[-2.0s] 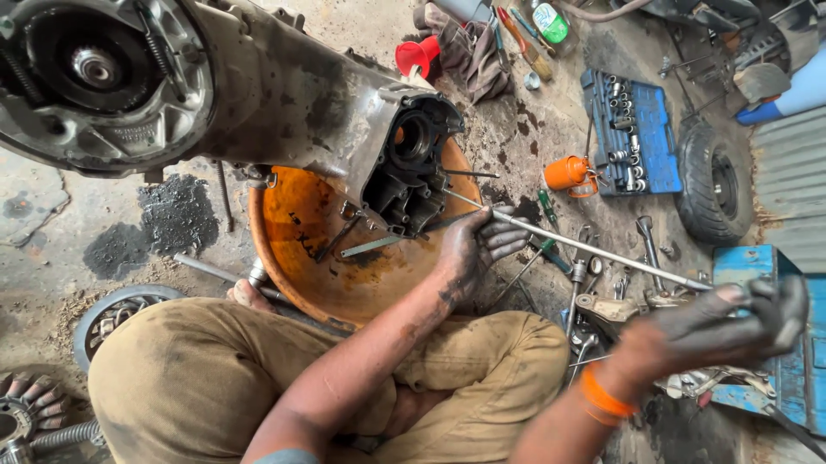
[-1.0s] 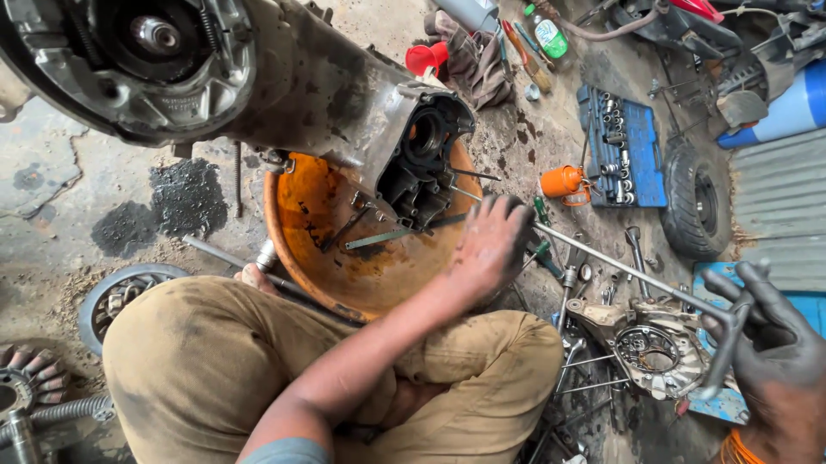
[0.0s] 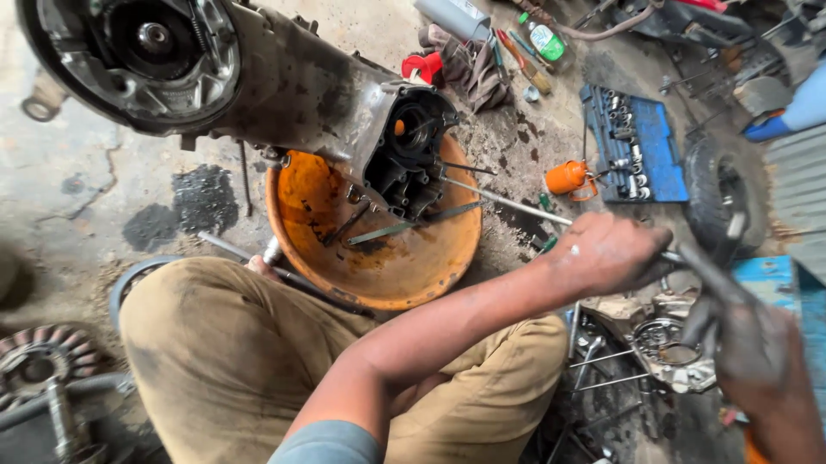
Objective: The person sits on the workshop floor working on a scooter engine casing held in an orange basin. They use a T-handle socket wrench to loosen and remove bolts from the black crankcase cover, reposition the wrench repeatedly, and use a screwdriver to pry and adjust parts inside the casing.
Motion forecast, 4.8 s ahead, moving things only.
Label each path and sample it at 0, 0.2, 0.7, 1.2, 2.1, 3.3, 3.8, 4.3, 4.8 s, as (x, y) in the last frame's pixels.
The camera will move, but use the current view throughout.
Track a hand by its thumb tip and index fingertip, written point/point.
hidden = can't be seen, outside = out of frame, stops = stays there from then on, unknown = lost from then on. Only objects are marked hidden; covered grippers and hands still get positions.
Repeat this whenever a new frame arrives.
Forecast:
T-handle socket wrench: (594, 231) (596, 244) (601, 232) (606, 230) (607, 248) (601, 239) (591, 228) (593, 223) (584, 235)
long crankcase bolt: (458, 184) (468, 184) (469, 199) (473, 191) (483, 199) (478, 196) (470, 189) (470, 190) (463, 185)
left hand: (672, 264)/(655, 243) (654, 279)/(623, 269) (645, 246)/(625, 243) (650, 258)/(627, 241) (634, 257)/(608, 245) (638, 247)/(605, 247) (635, 235)/(598, 238) (623, 234)/(597, 231) (621, 241)/(596, 239)
right hand: (734, 294)/(694, 251) (772, 264)/(764, 239) (700, 301)/(693, 285) (719, 236)/(729, 218) (702, 283)/(690, 245) (684, 300)/(684, 254) (699, 278)/(699, 256) (682, 283)/(677, 241) (717, 261)/(711, 274)

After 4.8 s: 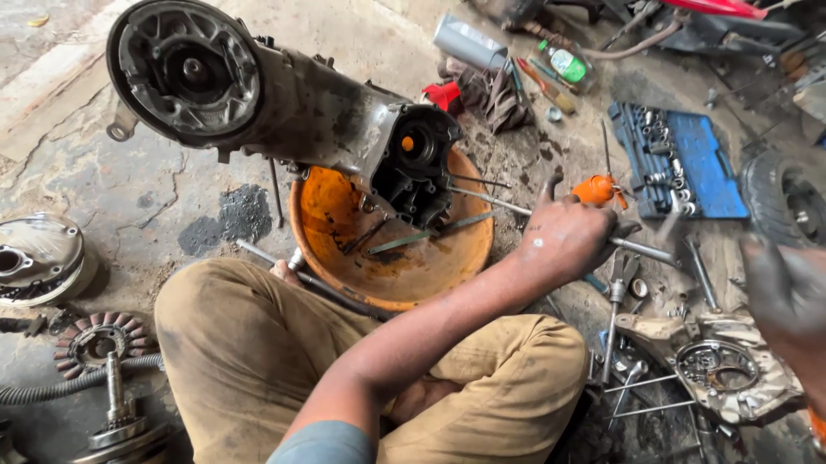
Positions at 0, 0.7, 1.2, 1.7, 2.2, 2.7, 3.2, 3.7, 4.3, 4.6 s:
T-handle socket wrench: (587, 232) (587, 221) (583, 226) (581, 214) (581, 227) (596, 216) (610, 204) (596, 221) (606, 211) (587, 249)
scooter engine casing: (306, 111) (306, 111) (306, 111) (306, 111) (306, 111) (306, 111) (320, 100) (331, 101) stops
long crankcase bolt: (465, 192) (464, 196) (462, 192) (461, 191) (461, 191) (465, 191) (475, 185) (488, 180) (493, 173) (484, 184)
left hand: (620, 232)/(596, 233) (628, 223)/(601, 226) (616, 226)/(611, 224) (614, 224)/(606, 227) (609, 231)/(600, 231) (574, 231)/(566, 202) (413, 139)/(426, 95) (411, 135)/(424, 101) stops
right hand: (735, 250)/(735, 267) (696, 270)/(686, 252) (656, 292)/(700, 308) (703, 270)/(678, 258) (669, 267)/(694, 239) (700, 226)/(689, 265) (682, 203)/(714, 197) (715, 278)/(695, 245) (695, 249)/(684, 224) (666, 243)/(640, 226)

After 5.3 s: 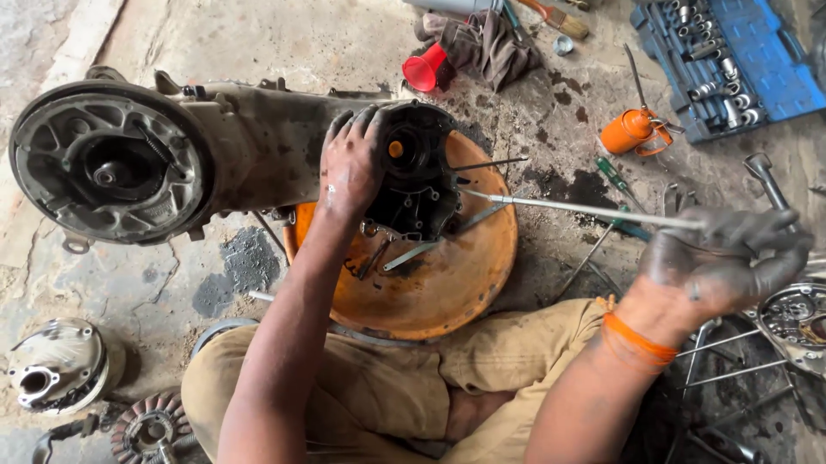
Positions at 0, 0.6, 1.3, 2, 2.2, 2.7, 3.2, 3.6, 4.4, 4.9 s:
T-handle socket wrench: (626, 217) (637, 222) (638, 211) (628, 237) (634, 201) (625, 239) (639, 216) (624, 203) (492, 119) (478, 89)
left hand: (375, 143)/(380, 108) (379, 142)/(384, 105) (381, 145)/(384, 103) (379, 142)/(385, 102) (378, 142)/(382, 102) (377, 144)/(382, 100) (378, 138)/(385, 101) (387, 132)/(388, 112) (400, 132)/(392, 101) (397, 143)/(386, 100)
right hand: (813, 237)/(778, 234) (809, 252)/(775, 213) (756, 245)/(809, 233) (823, 260)/(758, 240) outside/(803, 213) (766, 252)/(747, 224) outside/(775, 208) outside/(795, 245) (636, 72)/(578, 120) (684, 105)/(557, 139)

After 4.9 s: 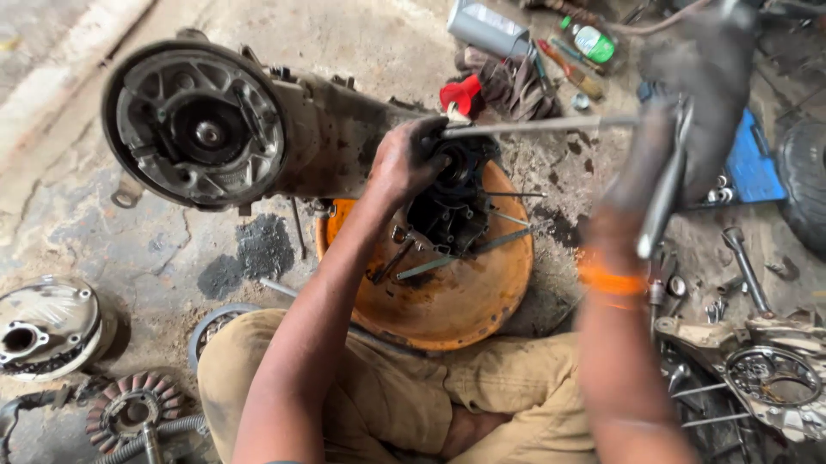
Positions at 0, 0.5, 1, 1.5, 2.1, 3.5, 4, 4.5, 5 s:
T-handle socket wrench: (568, 124) (571, 140) (562, 103) (564, 209) (436, 296) (429, 316) stops
scooter engine casing: (325, 142) (324, 142) (322, 134) (325, 130) (330, 124) (318, 155) (330, 163) (332, 159) (319, 155)
left hand: (445, 158)/(443, 117) (447, 144)/(454, 121) (442, 148)/(445, 120) (438, 140)/(451, 117) (449, 130)/(437, 116) (416, 136)/(412, 129) (426, 142)/(422, 137) (424, 142)/(422, 133) (410, 136)/(404, 135)
right hand: (765, 172)/(648, 179) (711, 119)/(660, 93) (704, 61)/(642, 89) (690, 179)/(634, 194) (397, 330)/(395, 334) (514, 225)/(517, 239) (511, 234)/(516, 226) (503, 233)/(506, 230) (502, 230)/(507, 234)

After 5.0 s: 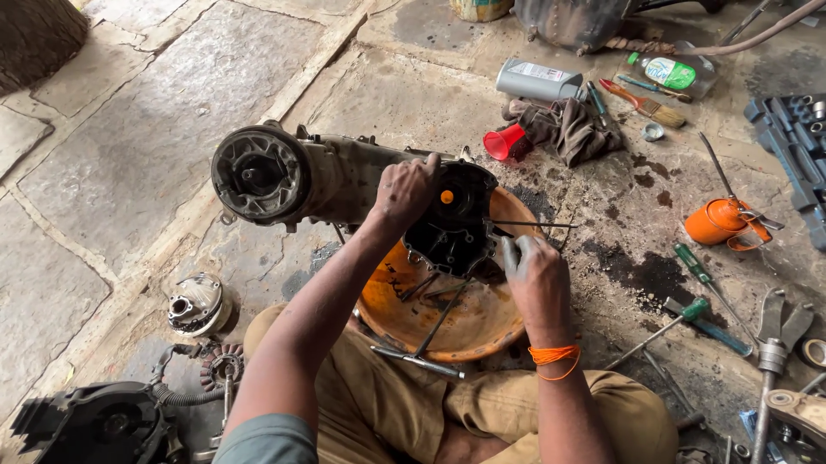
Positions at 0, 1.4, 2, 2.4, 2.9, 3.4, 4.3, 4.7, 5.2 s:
left hand: (427, 165)/(425, 166) (431, 174)/(425, 158) (441, 175)/(428, 165) (442, 180)/(433, 165) (444, 181)/(438, 163) (444, 179)/(441, 162) (447, 177)/(443, 166) (442, 174)/(438, 167) (438, 178)/(432, 164)
right hand: (504, 242)/(516, 248) (504, 246)/(506, 236) (508, 251)/(502, 237) (509, 239)/(511, 233) (518, 242)/(527, 243) (525, 255)/(535, 243) (523, 255)/(533, 246) (515, 248)/(518, 238) (513, 249)/(521, 243)

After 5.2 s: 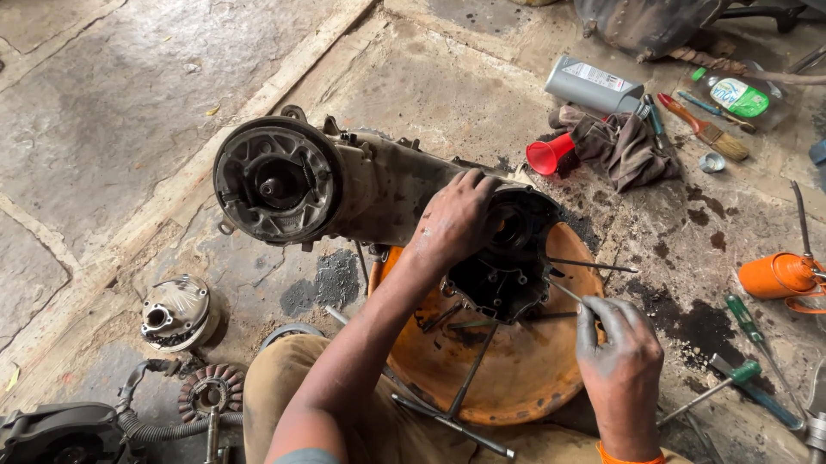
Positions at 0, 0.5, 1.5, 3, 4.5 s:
right hand: (583, 310)/(591, 303) (580, 311)/(585, 302) (577, 310)/(588, 309) (576, 309)/(579, 294) (569, 300)/(573, 290)

